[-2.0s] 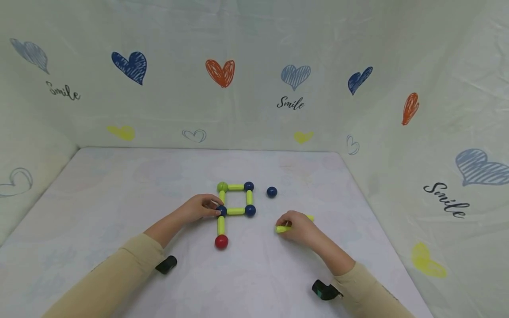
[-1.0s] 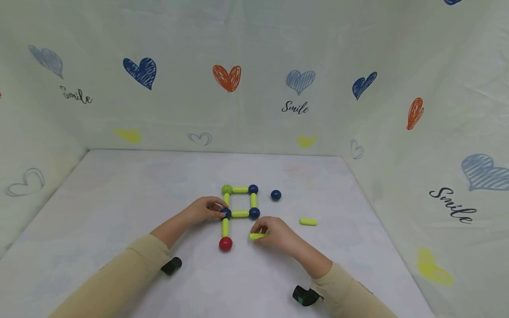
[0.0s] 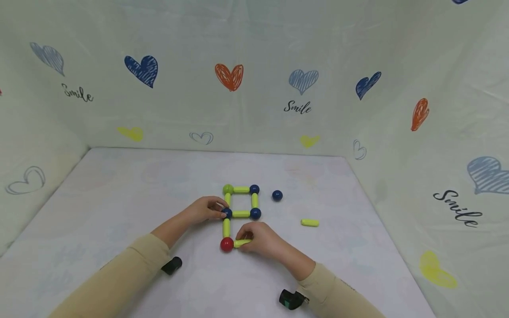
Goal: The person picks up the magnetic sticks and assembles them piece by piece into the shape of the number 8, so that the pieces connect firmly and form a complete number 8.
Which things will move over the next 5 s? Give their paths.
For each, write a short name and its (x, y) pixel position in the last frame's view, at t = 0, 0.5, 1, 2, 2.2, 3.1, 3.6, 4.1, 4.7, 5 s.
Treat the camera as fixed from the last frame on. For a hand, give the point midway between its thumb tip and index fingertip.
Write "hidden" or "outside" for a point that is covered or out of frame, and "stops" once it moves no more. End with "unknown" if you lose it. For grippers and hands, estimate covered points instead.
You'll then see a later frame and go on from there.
left hand: (223, 213) (224, 214) (224, 214) (222, 231) (224, 238) (226, 246) stops
right hand: (235, 248) (234, 248) (236, 248) (243, 247) (244, 248) (273, 225) (279, 203) (276, 198) (272, 199) (271, 201)

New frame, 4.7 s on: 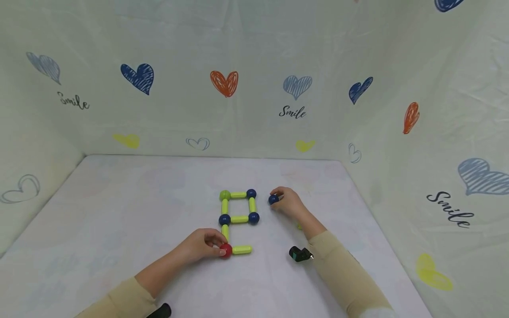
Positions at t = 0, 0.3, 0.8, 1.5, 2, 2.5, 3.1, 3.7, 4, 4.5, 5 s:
dark blue magnetic ball: (274, 200) (274, 202) (273, 211) (269, 226) (262, 235) (259, 241) (258, 246) stops
right hand: (269, 202) (267, 205) (267, 215) (262, 231) (255, 242) (254, 248) (254, 252) (269, 244) (282, 235) (295, 229) (299, 228)

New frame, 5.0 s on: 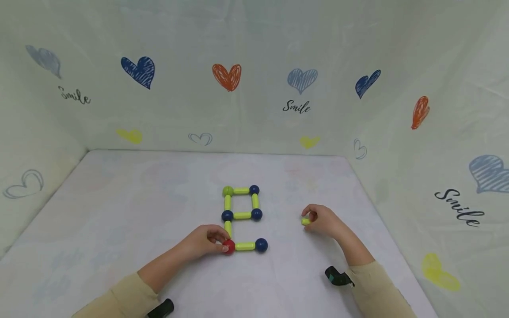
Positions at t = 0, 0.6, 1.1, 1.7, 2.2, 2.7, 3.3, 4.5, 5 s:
lime green magnetic stick: (307, 221) (307, 221) (298, 216) (283, 218) (270, 224) (262, 227) (259, 229) stops
left hand: (225, 247) (226, 248) (226, 248) (226, 248) (226, 248) (226, 248) (226, 247) (223, 245) (218, 237)
right hand: (303, 225) (302, 225) (292, 219) (275, 219) (261, 222) (255, 223) (253, 225) (252, 225) (253, 219)

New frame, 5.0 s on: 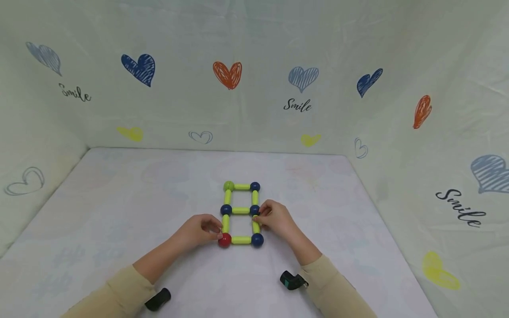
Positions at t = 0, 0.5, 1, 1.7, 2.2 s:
left hand: (218, 235) (216, 213) (220, 195) stops
right hand: (253, 218) (255, 201) (253, 199) stops

